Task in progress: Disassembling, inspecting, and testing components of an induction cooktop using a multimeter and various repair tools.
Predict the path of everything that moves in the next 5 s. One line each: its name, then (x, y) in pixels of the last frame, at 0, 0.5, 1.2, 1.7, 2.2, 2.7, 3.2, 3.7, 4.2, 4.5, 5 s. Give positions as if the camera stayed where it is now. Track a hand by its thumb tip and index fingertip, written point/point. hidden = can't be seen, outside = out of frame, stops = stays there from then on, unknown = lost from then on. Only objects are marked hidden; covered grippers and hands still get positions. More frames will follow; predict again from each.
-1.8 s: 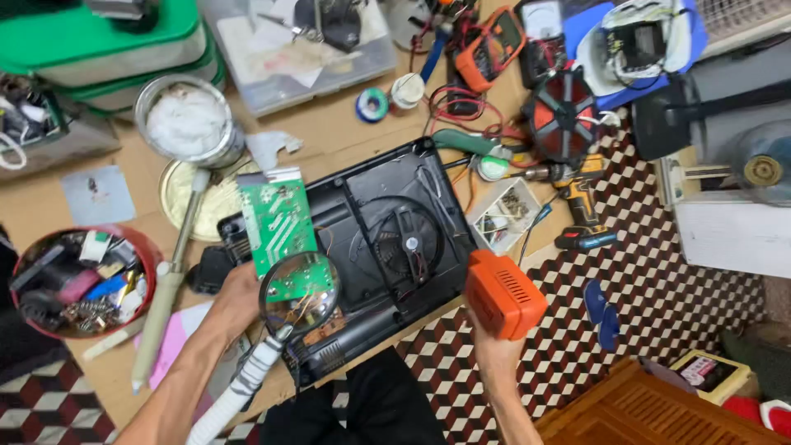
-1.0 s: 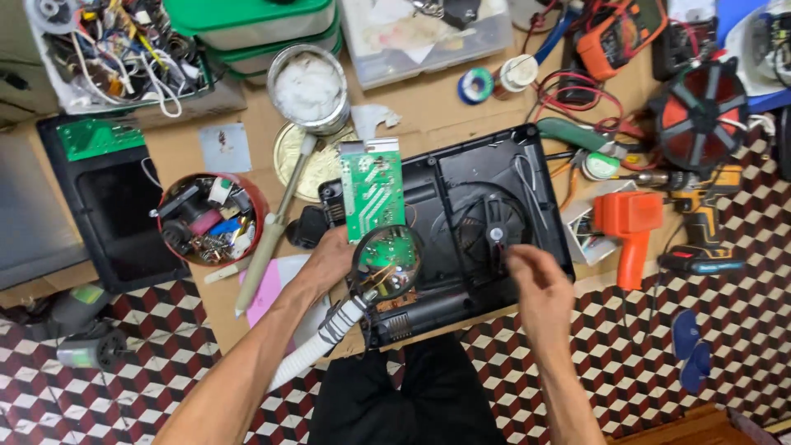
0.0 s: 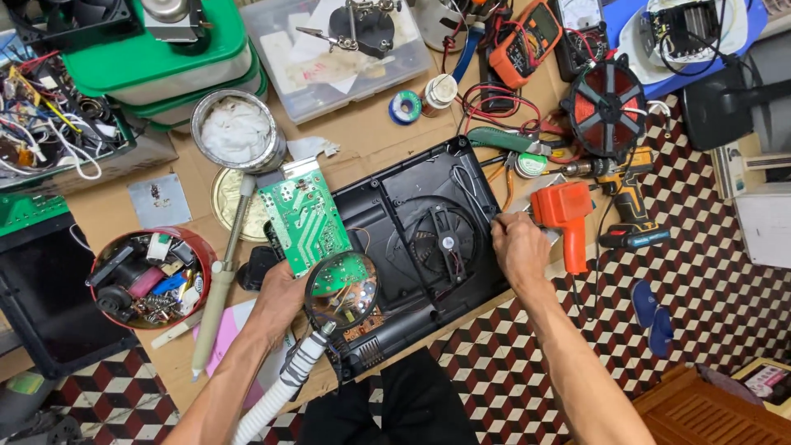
looped white wire: (467, 189) (467, 189) (465, 214) (432, 256) (406, 264) (402, 264) (397, 260) (393, 259) stops
right hand: (496, 221)/(500, 216) (482, 222)/(490, 221) (500, 251)/(499, 241) (411, 262)/(412, 259) (379, 272)/(384, 266) (378, 274)/(382, 269) (369, 275)/(369, 268) (361, 275)/(362, 271) stops

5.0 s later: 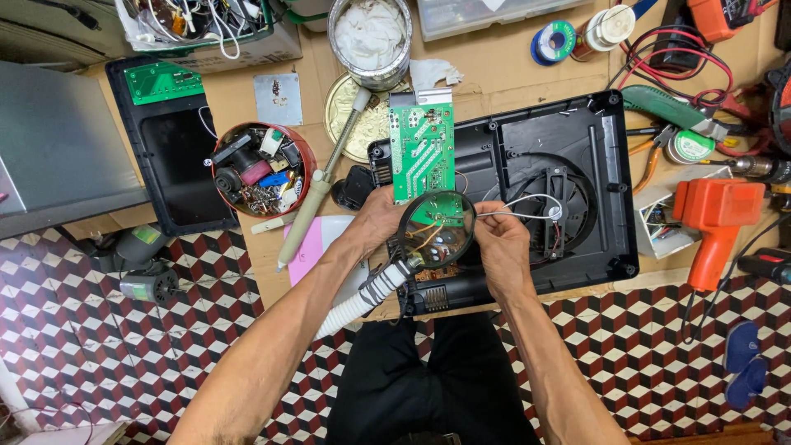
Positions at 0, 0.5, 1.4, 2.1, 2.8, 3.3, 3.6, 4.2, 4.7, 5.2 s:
green and yellow circuit board with heatsink: (424, 156) (425, 154) (424, 155) (424, 155) (465, 172) (462, 180) (470, 178) (514, 205) (510, 210) (494, 209)
gooseneck magnifying lamp: (438, 229) (438, 229) (438, 229) (438, 229) (438, 229) (438, 229) (438, 229) (421, 228) (358, 180) (368, 175)
left hand: (431, 203)/(432, 198) (431, 202)/(435, 195) (430, 200)/(433, 196) (429, 203)/(432, 199) (467, 211)/(468, 213) (456, 228)/(462, 216) (445, 226)/(460, 199) (387, 302)/(375, 270) (350, 269)/(326, 254) (497, 328)/(462, 308)
right hand: (467, 217)/(469, 211) (466, 216)/(468, 210) (467, 215)/(469, 209) (465, 216)/(465, 211) (708, 188)/(735, 177) (487, 171)/(476, 169) (496, 170)/(489, 168) (537, 185)/(542, 197) (533, 187)/(541, 196) (505, 187)/(521, 187)

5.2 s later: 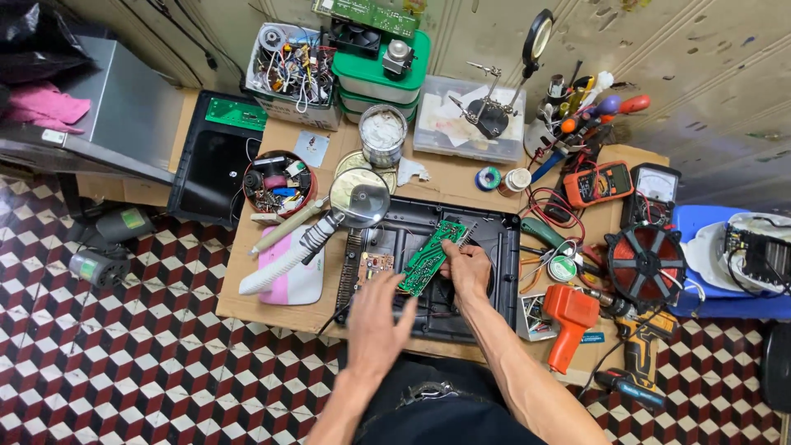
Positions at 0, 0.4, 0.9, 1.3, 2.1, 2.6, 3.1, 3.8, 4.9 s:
green and yellow circuit board with heatsink: (434, 256) (445, 245) (415, 245) (435, 242) (461, 251) (454, 248) (459, 255) (455, 263) (454, 256)
black cooktop power cord: (329, 323) (329, 323) (329, 323) (336, 319) (350, 311) (347, 282) (324, 271) (324, 310) (328, 285)
left hand: (414, 301)/(396, 276) (424, 278)/(420, 264) (391, 259)/(398, 257) (403, 244)/(411, 248) (356, 314)/(349, 300) (353, 291)/(346, 282) (356, 237)/(362, 235) (336, 241)/(334, 229) (389, 248)/(381, 264)
right hand: (444, 240)/(454, 248) (442, 237)/(455, 244) (445, 245)/(443, 246) (457, 240)/(454, 233) (481, 253)/(475, 251) (474, 251)/(468, 247) (478, 270)/(475, 265) (463, 286)/(459, 281) (465, 285)/(456, 277)

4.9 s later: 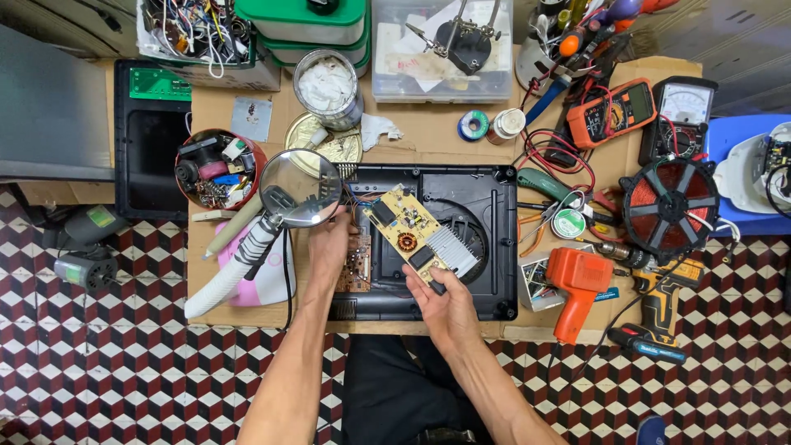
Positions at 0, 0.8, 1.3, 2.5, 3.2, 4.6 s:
green and yellow circuit board with heatsink: (419, 234) (432, 212) (436, 212) (437, 219) (429, 214) (393, 223)
left hand: (352, 222)/(347, 239) (379, 228)/(379, 229) (354, 223)/(363, 217) (359, 225)/(353, 218) (348, 245)/(350, 238) (329, 250)/(331, 245)
right hand: (434, 270)/(426, 256) (458, 237)/(442, 232) (464, 235)/(448, 235) (461, 247)/(450, 239) (449, 245)/(441, 233) (409, 278)/(392, 237)

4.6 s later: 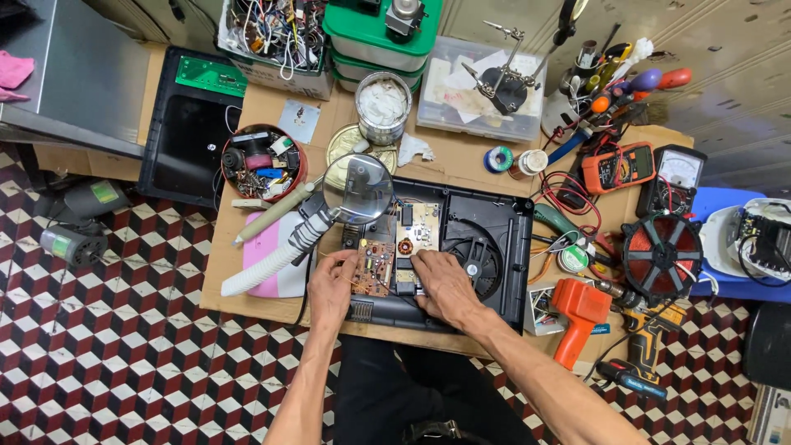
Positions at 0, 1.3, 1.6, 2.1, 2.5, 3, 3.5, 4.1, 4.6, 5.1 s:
green and yellow circuit board with heatsink: (417, 244) (430, 243) (433, 240) (434, 232) (427, 218) (422, 226) (414, 240) (410, 247) (407, 247) (458, 241)
small brown circuit board: (373, 267) (382, 265) (384, 265) (383, 264) (383, 270) (377, 264) (373, 270) (374, 275) (380, 279) (411, 286)
left hand: (355, 259)/(355, 255) (388, 221)/(387, 218) (395, 213)/(395, 212) (399, 215)/(399, 213) (398, 218)/(397, 217) (359, 249)/(362, 242) (357, 247)/(359, 241) (363, 252)/(364, 240) (382, 248)/(385, 235) (418, 248)/(421, 240)
right hand: (424, 298)/(414, 256) (436, 309)/(421, 260) (445, 314)/(426, 267) (435, 308)/(426, 262) (417, 287)/(415, 245) (420, 286)/(415, 240) (423, 291)/(414, 247) (424, 294)/(414, 252) (416, 289)/(419, 253) (427, 252)/(419, 242)

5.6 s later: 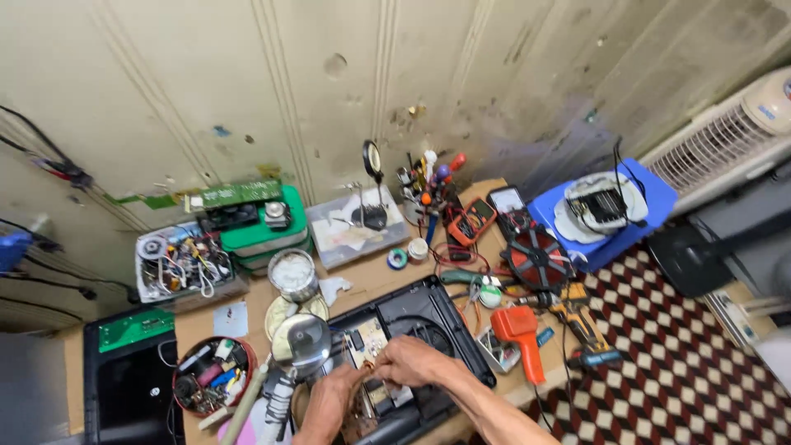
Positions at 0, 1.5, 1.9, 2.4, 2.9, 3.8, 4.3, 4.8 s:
black test cord with clips: hidden (11, 108) (11, 108) (11, 108) (11, 108) outside outside outside
left hand: (360, 382)/(368, 366) (356, 363)/(355, 360) (341, 341)/(337, 345) (290, 370)/(275, 365) (46, 346)/(61, 337) outside outside outside
right hand: (378, 372)/(384, 377) (359, 346)/(362, 344) (349, 319)/(348, 314) unknown

